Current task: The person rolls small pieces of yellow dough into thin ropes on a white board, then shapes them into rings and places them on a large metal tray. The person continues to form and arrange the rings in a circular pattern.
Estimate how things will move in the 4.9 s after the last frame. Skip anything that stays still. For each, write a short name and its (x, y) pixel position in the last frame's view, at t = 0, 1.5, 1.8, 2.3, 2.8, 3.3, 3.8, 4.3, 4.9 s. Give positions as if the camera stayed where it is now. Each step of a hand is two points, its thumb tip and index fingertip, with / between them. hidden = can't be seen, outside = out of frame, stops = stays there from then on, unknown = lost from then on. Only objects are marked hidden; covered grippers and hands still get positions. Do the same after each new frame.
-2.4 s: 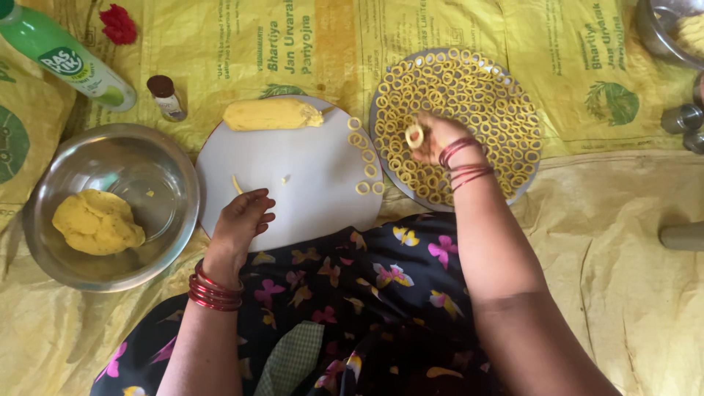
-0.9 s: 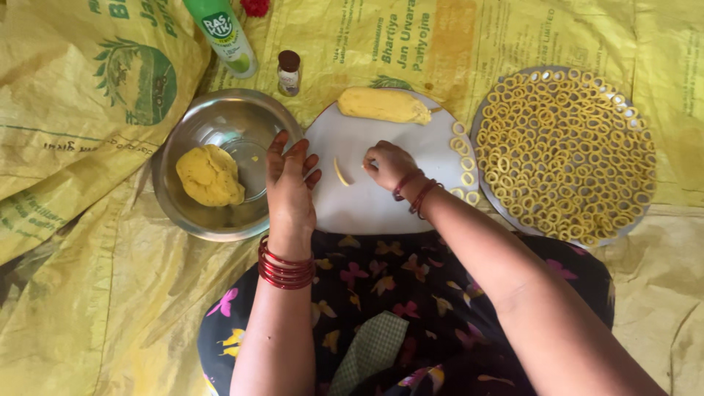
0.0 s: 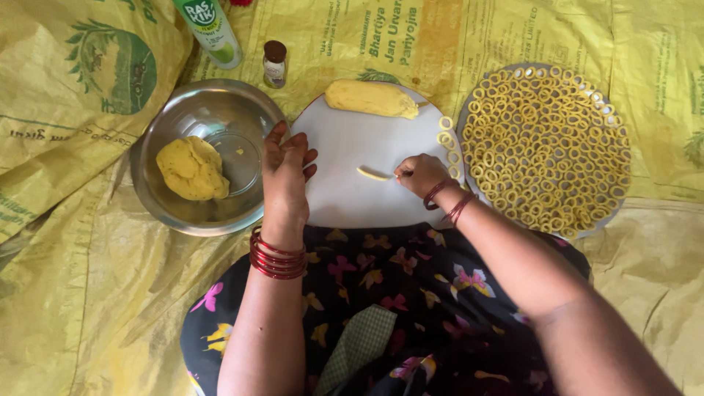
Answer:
left hand: (298, 142)/(285, 124) (305, 142)/(288, 126) (303, 142)/(287, 125) (314, 141)/(297, 122) stops
right hand: (396, 179)/(396, 175) (388, 147)/(402, 115) (345, 172)/(337, 140) (348, 161)/(340, 130) (341, 207)/(323, 179) (361, 141)/(352, 111) (336, 223)/(318, 196) (389, 148)/(404, 120) (355, 181)/(372, 148)

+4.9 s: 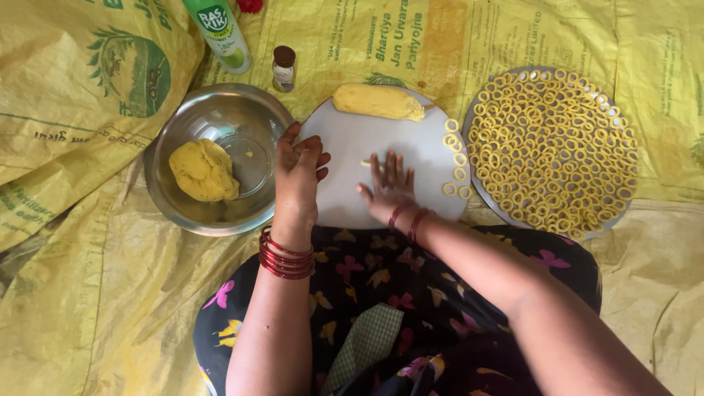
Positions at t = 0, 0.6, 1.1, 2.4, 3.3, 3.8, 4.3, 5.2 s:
yellow dough piece (rope shaped into a ring): (377, 165) (383, 188) (377, 188) (388, 178) (377, 178) (381, 185) (383, 190) (376, 191)
left hand: (314, 145)/(299, 126) (316, 141)/(299, 123) (315, 142)/(300, 122) (376, 195)/(383, 200) (364, 186)/(372, 179) (369, 184)/(376, 185) (370, 188)/(376, 189) (368, 188)/(373, 191)
right hand: (357, 184)/(373, 152) (331, 220)/(344, 185) (348, 217)/(349, 186) (407, 160)/(406, 155) (378, 189)/(385, 176) (371, 196)/(379, 171) (393, 191)/(383, 168) (394, 182)/(381, 170)

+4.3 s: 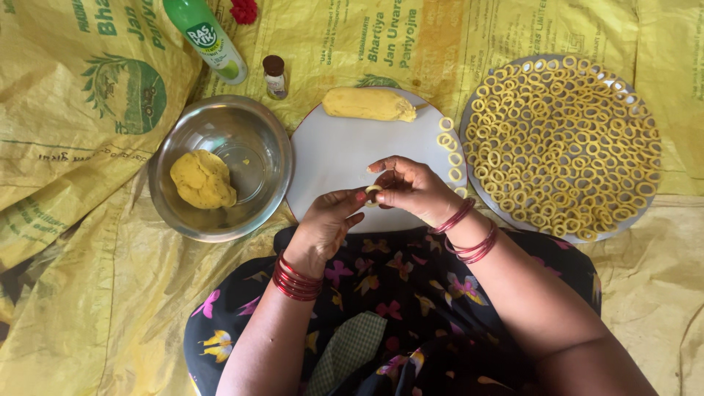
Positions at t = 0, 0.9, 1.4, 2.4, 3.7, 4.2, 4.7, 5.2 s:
yellow dough piece (rope shaped into a ring): (373, 195) (366, 197) (364, 205) (598, 162) hidden hidden hidden hidden
left hand: (358, 194)/(368, 194) (356, 195)/(365, 196) (348, 193)/(360, 197) (413, 251)/(407, 250) (376, 199)/(363, 174) stops
right hand: (380, 197)/(371, 172) (381, 188)/(369, 175) (378, 200)/(369, 183) (645, 149)/(614, 144) (603, 193)/(610, 178) (588, 242)/(597, 202) (569, 223)/(579, 220) (485, 182)/(488, 173)

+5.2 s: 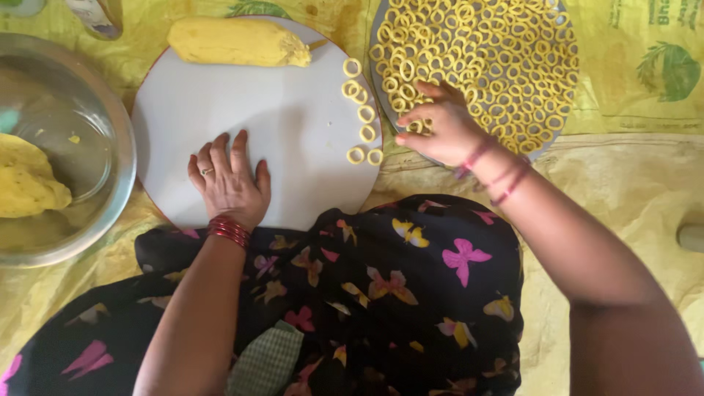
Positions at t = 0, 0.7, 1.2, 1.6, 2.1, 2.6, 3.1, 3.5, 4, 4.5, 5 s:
yellow dough ring: (374, 156) (381, 153) (484, 97) (453, 128) (501, 135) hidden hidden hidden hidden hidden hidden
left hand: (264, 165)/(239, 131) (271, 164)/(247, 129) (271, 164)/(248, 129) (270, 164)/(247, 130) (271, 162)/(249, 128) (271, 160)/(248, 126) (270, 158)/(248, 123) (260, 159)/(238, 125) (260, 159)/(238, 125) (259, 160)/(235, 127) (212, 182)/(183, 140)
right hand: (398, 142)/(400, 128) (378, 153)/(398, 154) (484, 93)/(494, 103) (442, 126)/(448, 123) (488, 133)/(493, 127) (469, 176)/(477, 171) (449, 158)/(459, 161) (511, 129)/(514, 133) (538, 132)/(539, 136) (550, 128)/(552, 132) (541, 202)/(533, 203)

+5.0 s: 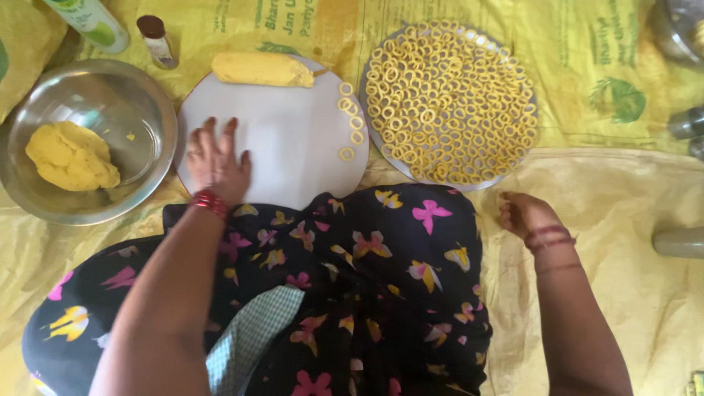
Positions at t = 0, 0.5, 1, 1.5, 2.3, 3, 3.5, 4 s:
left hand: (246, 156)/(232, 120) (123, 153)/(125, 95) (70, 139)/(68, 97) (119, 280)/(209, 242) (134, 231)/(188, 202) (144, 107)/(145, 67) (214, 63)/(206, 62) (305, 80)/(301, 73)
right hand: (511, 194)/(506, 198) (527, 204)/(518, 203) (508, 201)/(502, 198) (490, 108)/(490, 106) (412, 68)/(431, 51) (380, 79)/(393, 48) (349, 102)/(347, 73) (459, 102)/(471, 88)

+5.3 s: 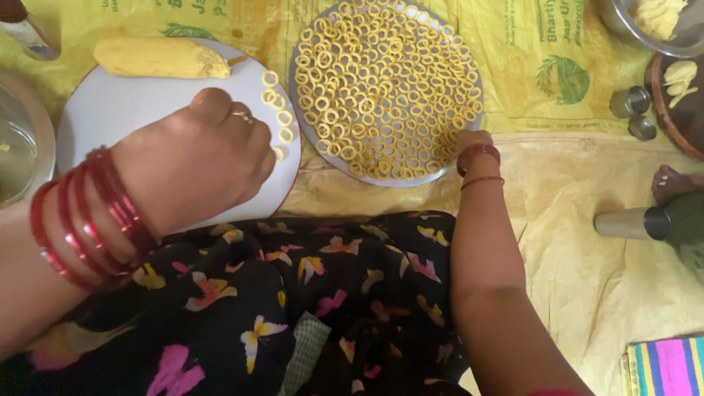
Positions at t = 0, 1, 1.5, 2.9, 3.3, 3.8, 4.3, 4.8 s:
left hand: (230, 163)/(223, 155) (199, 160)/(183, 157) (203, 164)/(190, 161) (216, 175)/(209, 172) (206, 174)/(203, 167) (208, 174)/(204, 171) (211, 172)/(207, 169) (215, 171)/(213, 167)
right hand: (467, 165)/(465, 152) (449, 141)/(458, 142) (453, 122)/(451, 128) (409, 130)/(401, 114) (418, 130)/(412, 125) (394, 163)/(377, 156) (453, 152)/(449, 145) (451, 128)/(440, 122)

